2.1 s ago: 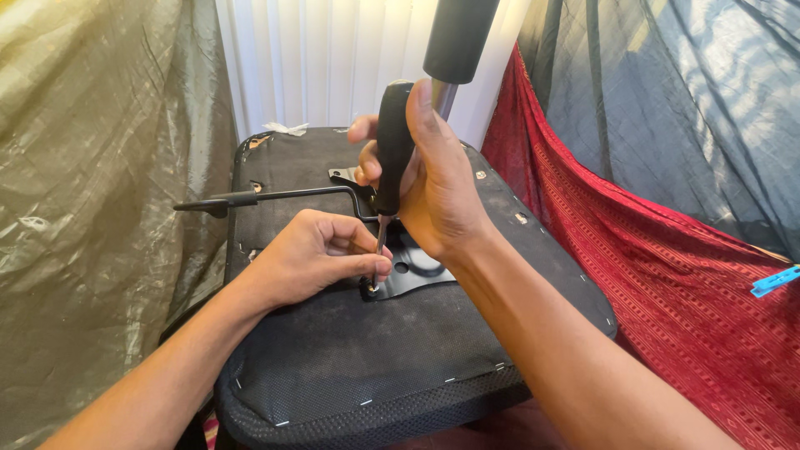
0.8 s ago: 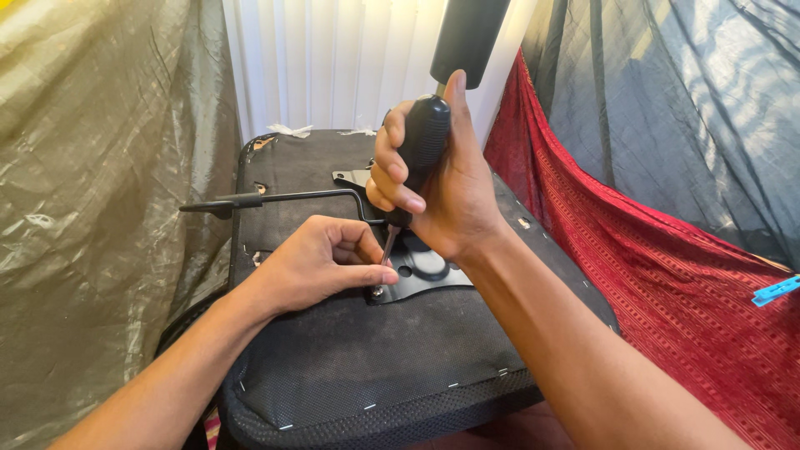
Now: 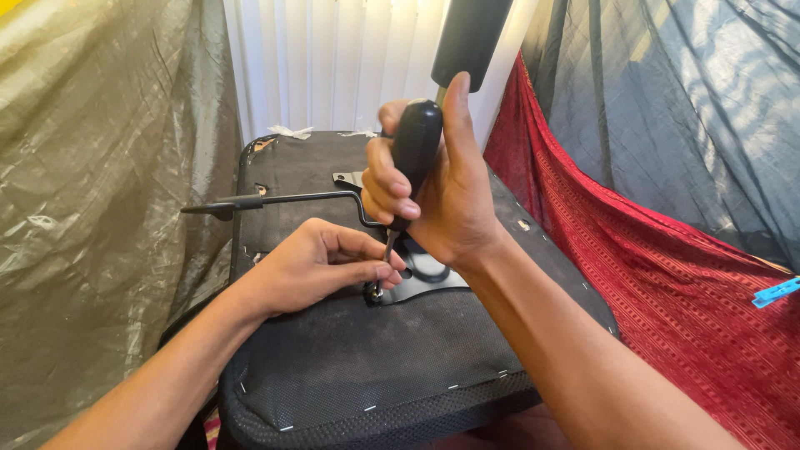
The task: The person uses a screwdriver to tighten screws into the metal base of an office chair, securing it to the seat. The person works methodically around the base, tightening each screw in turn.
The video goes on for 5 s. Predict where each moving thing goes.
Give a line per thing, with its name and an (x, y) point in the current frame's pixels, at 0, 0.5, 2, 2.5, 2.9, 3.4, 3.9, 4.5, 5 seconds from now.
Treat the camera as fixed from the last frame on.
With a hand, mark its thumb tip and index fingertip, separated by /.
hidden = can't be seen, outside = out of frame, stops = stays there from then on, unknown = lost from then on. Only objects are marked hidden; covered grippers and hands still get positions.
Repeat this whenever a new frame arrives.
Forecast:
left hand: (384, 269)/(399, 264) (389, 271)/(392, 268) (383, 271)/(391, 268) (387, 275)/(379, 270) (383, 269)/(393, 263) (386, 278)/(377, 274) (387, 274)/(405, 266) (380, 269)/(396, 268) (380, 275)/(399, 271)
right hand: (477, 72)/(391, 137) (477, 86)/(394, 150) (479, 87)/(393, 143) (474, 88)/(389, 136) (480, 97)/(413, 126) (480, 98)/(404, 137) (475, 89)/(389, 154) (476, 99)/(418, 123) (482, 94)/(397, 141)

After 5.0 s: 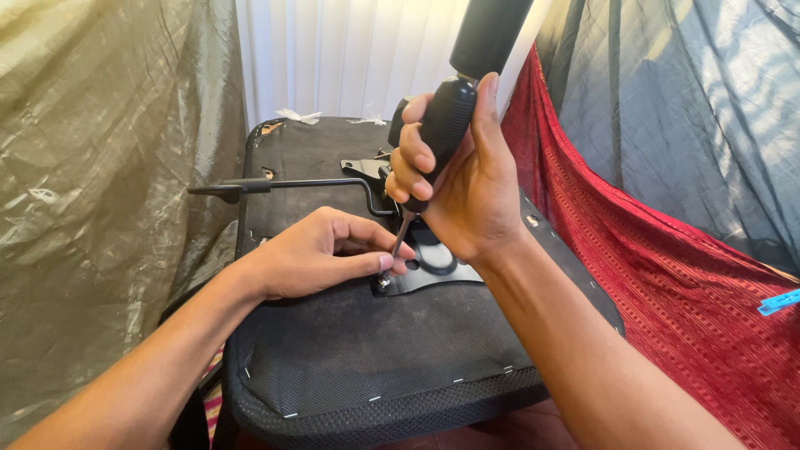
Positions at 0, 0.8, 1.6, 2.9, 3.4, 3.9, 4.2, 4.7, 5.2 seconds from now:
left hand: (388, 261)/(407, 258) (390, 266)/(397, 262) (391, 266)/(400, 263) (387, 250)/(394, 249) (388, 256)/(402, 254) (392, 259)/(385, 254) (388, 251)/(407, 247) (393, 260)/(382, 254) (386, 252)/(400, 244)
right hand: (505, 76)/(414, 122) (501, 74)/(415, 135) (490, 78)/(401, 123) (486, 57)/(414, 115) (496, 74)/(432, 105) (493, 75)/(416, 118) (502, 70)/(414, 105) (481, 62)/(383, 120) (492, 65)/(416, 127)

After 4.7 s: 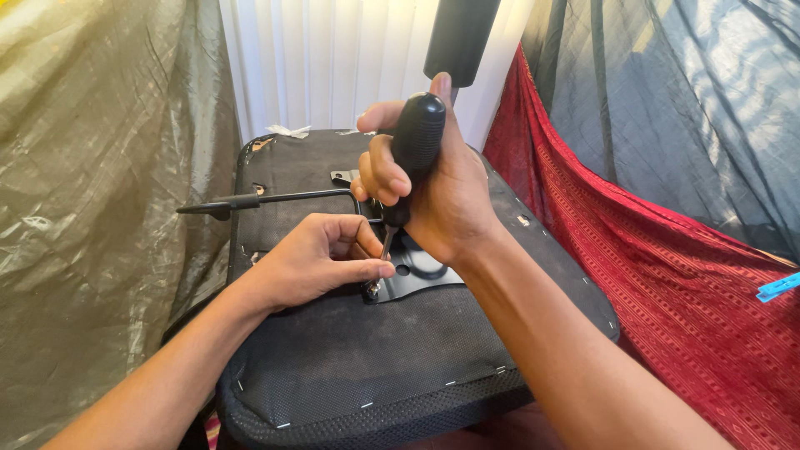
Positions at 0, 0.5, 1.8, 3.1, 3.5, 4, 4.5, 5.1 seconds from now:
black-handled screwdriver: (408, 175) (414, 168) (408, 164) (398, 162) (405, 161) (402, 160) (412, 164) (463, 159)
left hand: (385, 270)/(375, 264) (378, 263)/(392, 254) (381, 259)/(395, 252) (384, 262)/(387, 255) (386, 263)/(386, 260) (381, 255)/(387, 248) (391, 264)/(385, 254) (391, 295)/(393, 275)
right hand: (456, 74)/(365, 134) (468, 76)/(399, 140) (465, 88)/(405, 115) (445, 117)/(387, 132) (456, 102)/(396, 130) (478, 93)/(398, 113) (452, 98)/(389, 136) (493, 80)/(435, 122)

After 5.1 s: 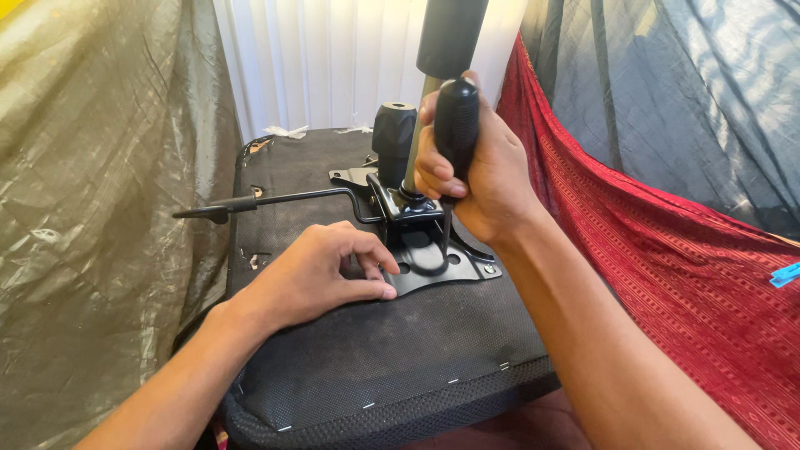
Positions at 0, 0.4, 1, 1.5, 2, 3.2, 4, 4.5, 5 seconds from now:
black-handled screwdriver: (455, 156) (438, 187) (446, 213) (471, 203) (469, 208) (471, 219) (480, 223) stops
small metal screw: (376, 286) (376, 284) (376, 273) (368, 270) (360, 267) (350, 273) (366, 233) hidden hidden
left hand: (390, 294)/(391, 275) (390, 301)/(397, 289) (395, 275)/(361, 269) (366, 237)/(364, 227) (333, 253)/(331, 246) (339, 278)/(344, 267) (361, 240)/(359, 231) (372, 140)/(368, 140) (386, 159)/(385, 154)
right hand: (481, 75)/(425, 120) (447, 131)/(423, 182) (451, 176)/(459, 211) (482, 167)/(485, 201) (474, 176)/(479, 201) (457, 238)/(466, 236) (451, 239)/(471, 246) (463, 235)/(476, 253) (463, 238)/(475, 252)

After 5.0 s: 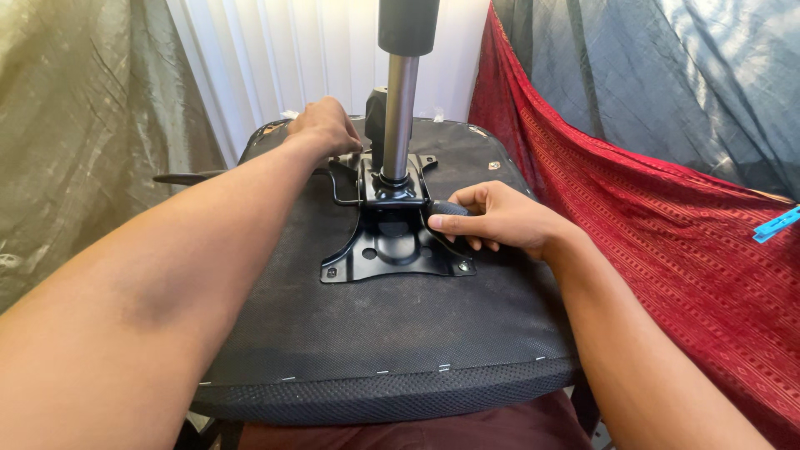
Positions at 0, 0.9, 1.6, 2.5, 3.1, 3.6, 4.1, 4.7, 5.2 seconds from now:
black-handled screwdriver: (452, 212) (492, 145) (491, 148) (482, 152) (489, 148) (485, 153) (482, 155) (490, 157) (488, 152)
left hand: (358, 148)/(357, 142) (401, 138)/(390, 147) (475, 232)/(489, 230) (472, 232)/(484, 231) (469, 237)/(482, 230) (473, 242)/(485, 241) (468, 231)/(487, 221) (469, 238)/(486, 224) (472, 241)/(470, 229)
right hand: (433, 224)/(449, 238) (475, 77)/(471, 99) (445, 102)/(470, 110) (440, 100)/(460, 112) (547, 49)/(482, 113) (557, 49)/(470, 121) (536, 68)/(444, 110) (546, 57)/(458, 111) (541, 58)/(490, 90)

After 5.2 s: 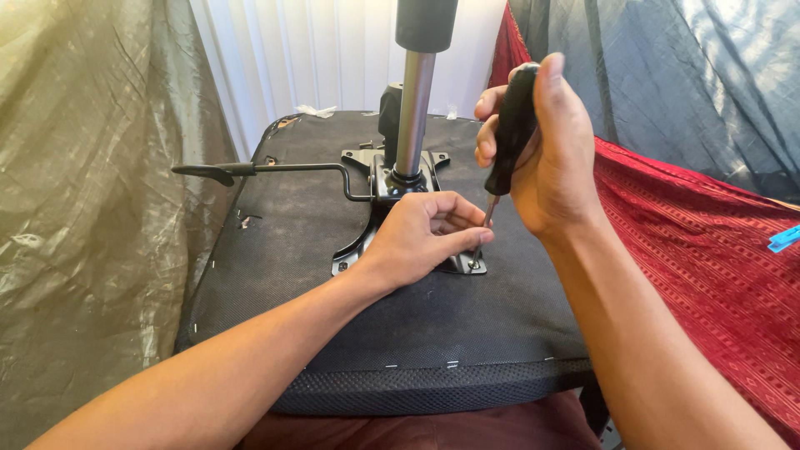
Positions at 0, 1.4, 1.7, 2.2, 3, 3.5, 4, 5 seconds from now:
right hand: (569, 53)/(513, 85) (563, 54)/(511, 77) (562, 61)/(481, 78) (540, 76)/(507, 88) (568, 64)/(484, 87) (581, 62)/(493, 103) (576, 67)/(508, 104) (569, 75)/(503, 91)

